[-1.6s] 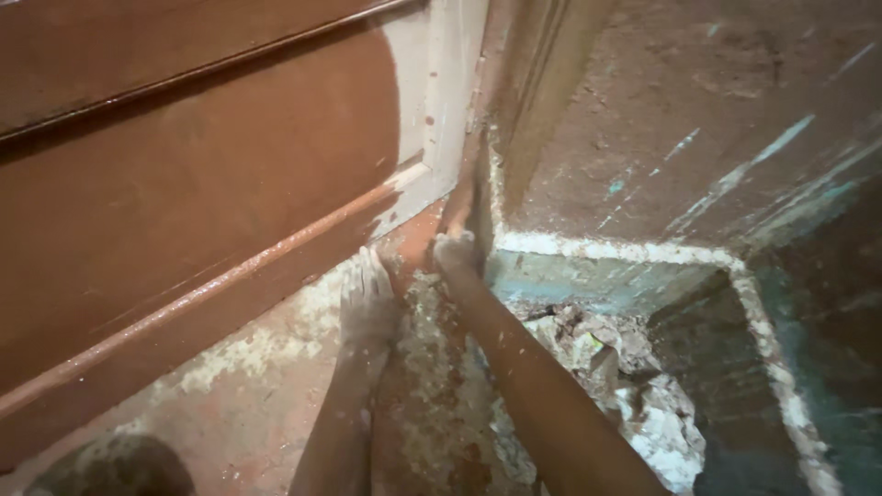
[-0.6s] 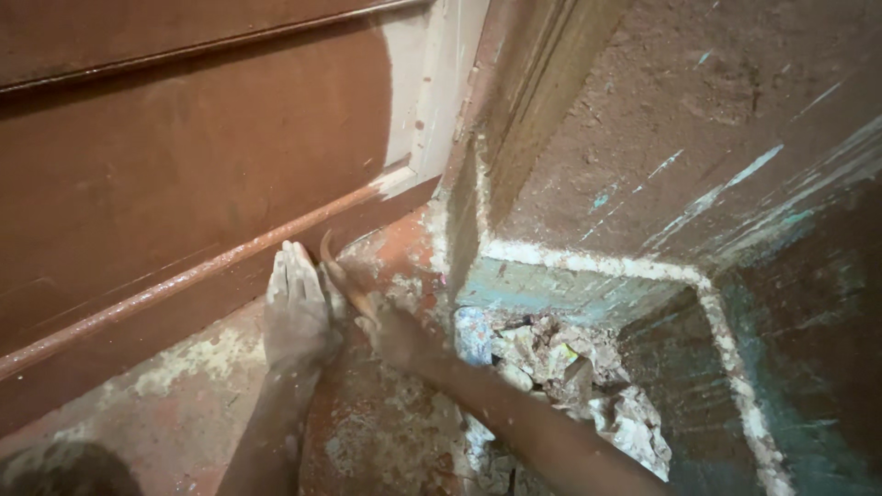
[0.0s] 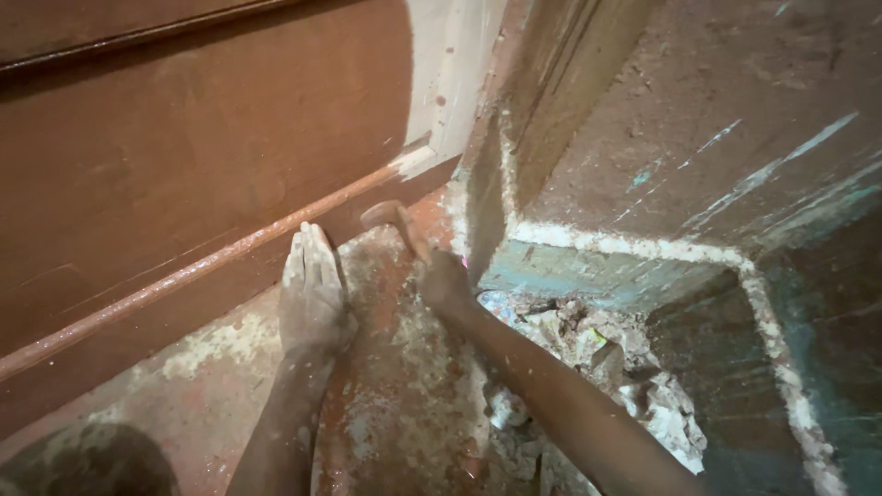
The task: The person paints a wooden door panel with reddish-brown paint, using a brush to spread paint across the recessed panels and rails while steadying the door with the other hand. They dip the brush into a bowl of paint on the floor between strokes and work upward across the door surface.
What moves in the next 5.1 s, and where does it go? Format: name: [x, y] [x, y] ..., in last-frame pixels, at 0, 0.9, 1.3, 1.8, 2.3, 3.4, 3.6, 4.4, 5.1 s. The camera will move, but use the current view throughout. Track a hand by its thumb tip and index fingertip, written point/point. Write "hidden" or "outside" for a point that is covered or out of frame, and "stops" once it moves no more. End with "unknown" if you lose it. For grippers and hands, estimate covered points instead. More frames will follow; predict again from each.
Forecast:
wooden-handled paintbrush: [407, 227] [448, 194] [456, 185] [389, 275] [468, 183] [465, 186] [467, 183] [457, 189] [436, 181]
left hand: [335, 293]/[315, 230] [372, 298]/[349, 231] [379, 293]/[347, 220] [330, 274]/[315, 224] [331, 289]/[324, 223] [320, 281]/[301, 223] [331, 273]/[300, 223] [320, 268]/[271, 199] [318, 276]/[267, 200]
right hand: [421, 263]/[412, 224] [448, 216]/[457, 217] [443, 208]/[453, 208] [423, 306]/[416, 283] [446, 214]/[467, 207] [455, 230]/[476, 205] [446, 223]/[474, 199] [451, 234]/[461, 198] [444, 225]/[449, 187]

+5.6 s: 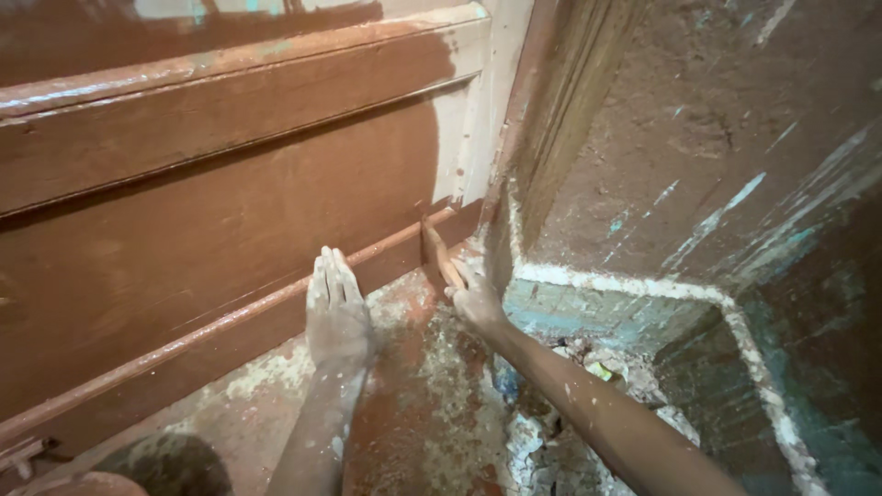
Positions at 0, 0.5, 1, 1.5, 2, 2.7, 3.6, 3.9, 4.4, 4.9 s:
wooden-handled paintbrush: [441, 252] [473, 189] [470, 180] [471, 219] [450, 136] [485, 130] [464, 189] [500, 125] [460, 223] [463, 188]
left hand: [357, 304]/[335, 252] [446, 290]/[420, 225] [465, 304]/[425, 221] [449, 299]/[423, 231] [408, 272]/[374, 200] [394, 293]/[351, 223] [423, 278]/[390, 209] [413, 279]/[380, 210] [416, 281]/[383, 212] [423, 280]/[386, 212]
right hand: [452, 289]/[453, 263] [479, 213]/[479, 199] [477, 236]/[483, 209] [477, 242]/[477, 247] [468, 182]/[467, 156] [499, 195]/[508, 146] [497, 217]/[492, 208] [510, 192]/[516, 137] [476, 249]/[479, 245] [481, 238]/[481, 208]

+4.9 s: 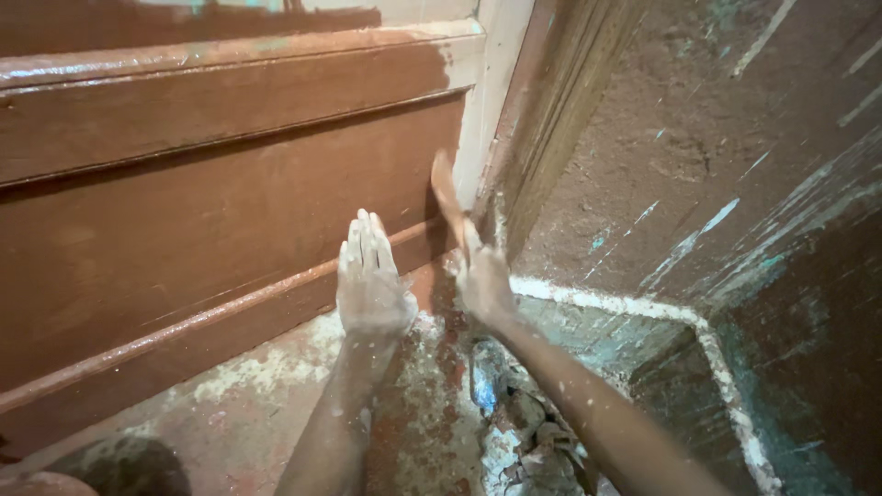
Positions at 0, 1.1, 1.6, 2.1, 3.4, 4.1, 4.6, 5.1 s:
wooden-handled paintbrush: [449, 200] [465, 217] [499, 102] [428, 113] [479, 105] [413, 104] [404, 119] [441, 72]
left hand: [405, 288]/[371, 218] [418, 290]/[392, 214] [413, 273]/[383, 190] [383, 220]/[298, 118] [356, 225]/[277, 114] [342, 209]/[249, 89] [329, 202]/[224, 72] [403, 206]/[328, 86]
right hand: [465, 250]/[467, 220] [473, 259]/[480, 230] [496, 160]/[512, 126] [449, 171]/[438, 131] [504, 137]/[487, 124] [467, 141]/[442, 113] [460, 161]/[430, 128] [493, 135]/[464, 91]

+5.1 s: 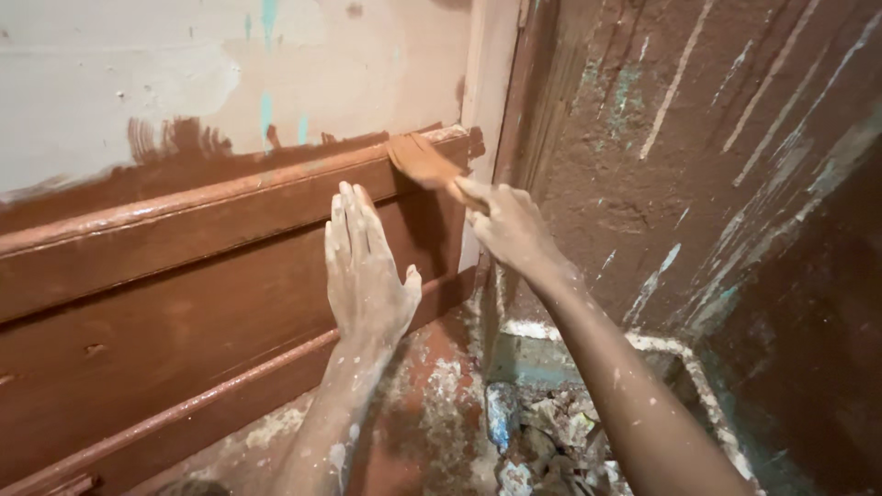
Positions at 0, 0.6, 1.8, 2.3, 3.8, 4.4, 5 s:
wooden-handled paintbrush: [436, 171] [472, 148] [417, 202] [506, 177] [317, 266] [382, 219] [402, 212]
left hand: [413, 272]/[354, 194] [404, 274]/[345, 201] [369, 286]/[307, 216] [375, 292]/[320, 219] [305, 319]/[233, 249] [260, 326]/[187, 253] [229, 342]/[148, 270]
right hand: [479, 212]/[454, 182] [499, 178]/[491, 190] [456, 232]/[443, 207] [505, 208]/[511, 191] [347, 307]/[334, 264] [383, 254]/[393, 227] [409, 243]/[408, 222]

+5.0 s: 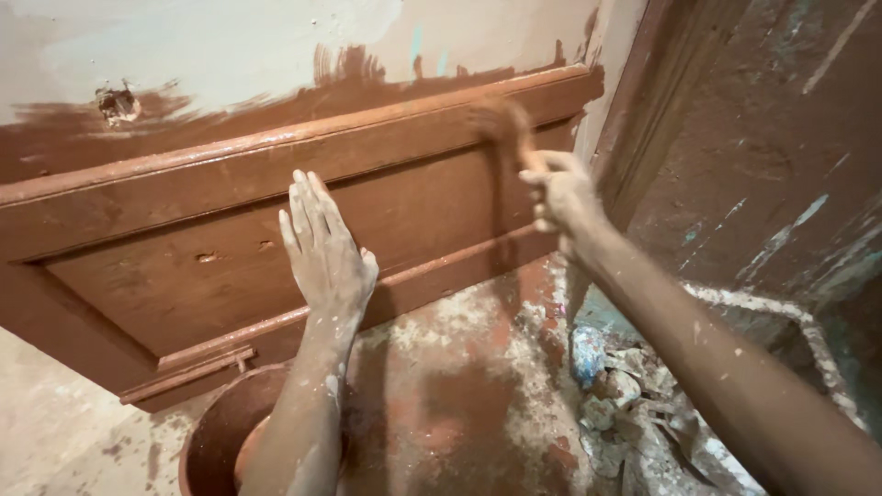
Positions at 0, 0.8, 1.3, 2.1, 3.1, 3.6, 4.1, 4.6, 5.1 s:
wooden-handled paintbrush: [522, 145] [493, 169] [607, 157] [574, 190] [285, 253] [391, 212] [400, 231] [247, 299] [383, 264]
left hand: [362, 251]/[311, 179] [401, 268]/[356, 198] [444, 276]/[425, 212] [479, 274]/[456, 212] [280, 311]/[203, 253] [259, 309]/[167, 261] [298, 330]/[237, 264] [222, 373]/[129, 302] [295, 361]/[233, 285]
right hand: [528, 175]/[526, 156] [508, 204]/[506, 190] [593, 195]/[614, 175] [572, 202]/[576, 197] [318, 304]/[314, 270] [406, 260]/[408, 232] [403, 276]/[413, 258] [261, 313]/[255, 301] [395, 304]/[382, 245]

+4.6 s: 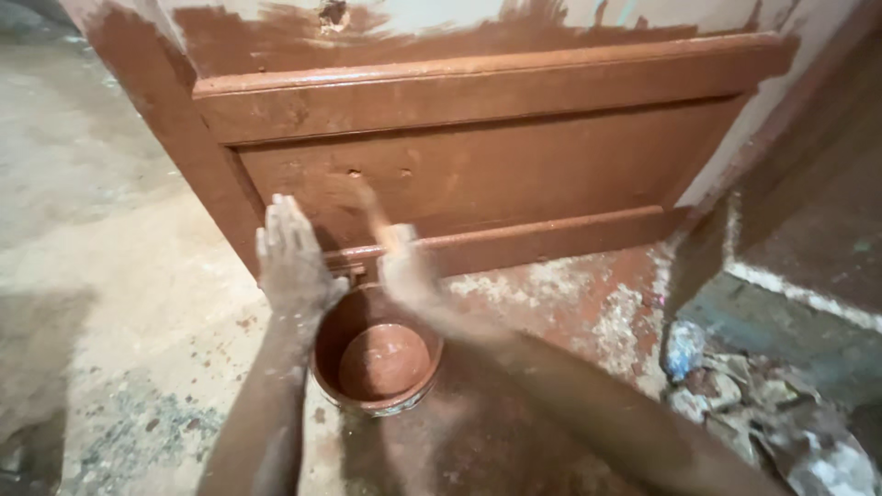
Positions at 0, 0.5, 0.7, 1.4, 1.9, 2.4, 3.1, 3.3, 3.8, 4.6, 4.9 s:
wooden-handled paintbrush: [378, 220] [505, 214] [388, 221] [695, 134] [302, 135] [598, 65] [795, 58] [775, 59] [677, 66] [200, 104] [276, 60]
left hand: [345, 281]/[289, 201] [402, 287]/[365, 206] [367, 264]/[321, 188] [428, 196]/[398, 105] [300, 157]/[233, 98] [397, 168]/[320, 74] [646, 175]/[615, 73] [639, 172]/[621, 69] [565, 148]/[565, 35] [258, 194]/[142, 130] [313, 181]/[206, 103]
right hand: [388, 235]/[383, 224] [509, 254]/[508, 195] [404, 262]/[405, 236] [682, 172]/[682, 154] [332, 183]/[328, 143] [606, 114]/[601, 102] [809, 97]/[802, 73] [804, 102]/[780, 73] [729, 105]/[692, 65] [215, 164]/[216, 151] [295, 99]/[278, 52]

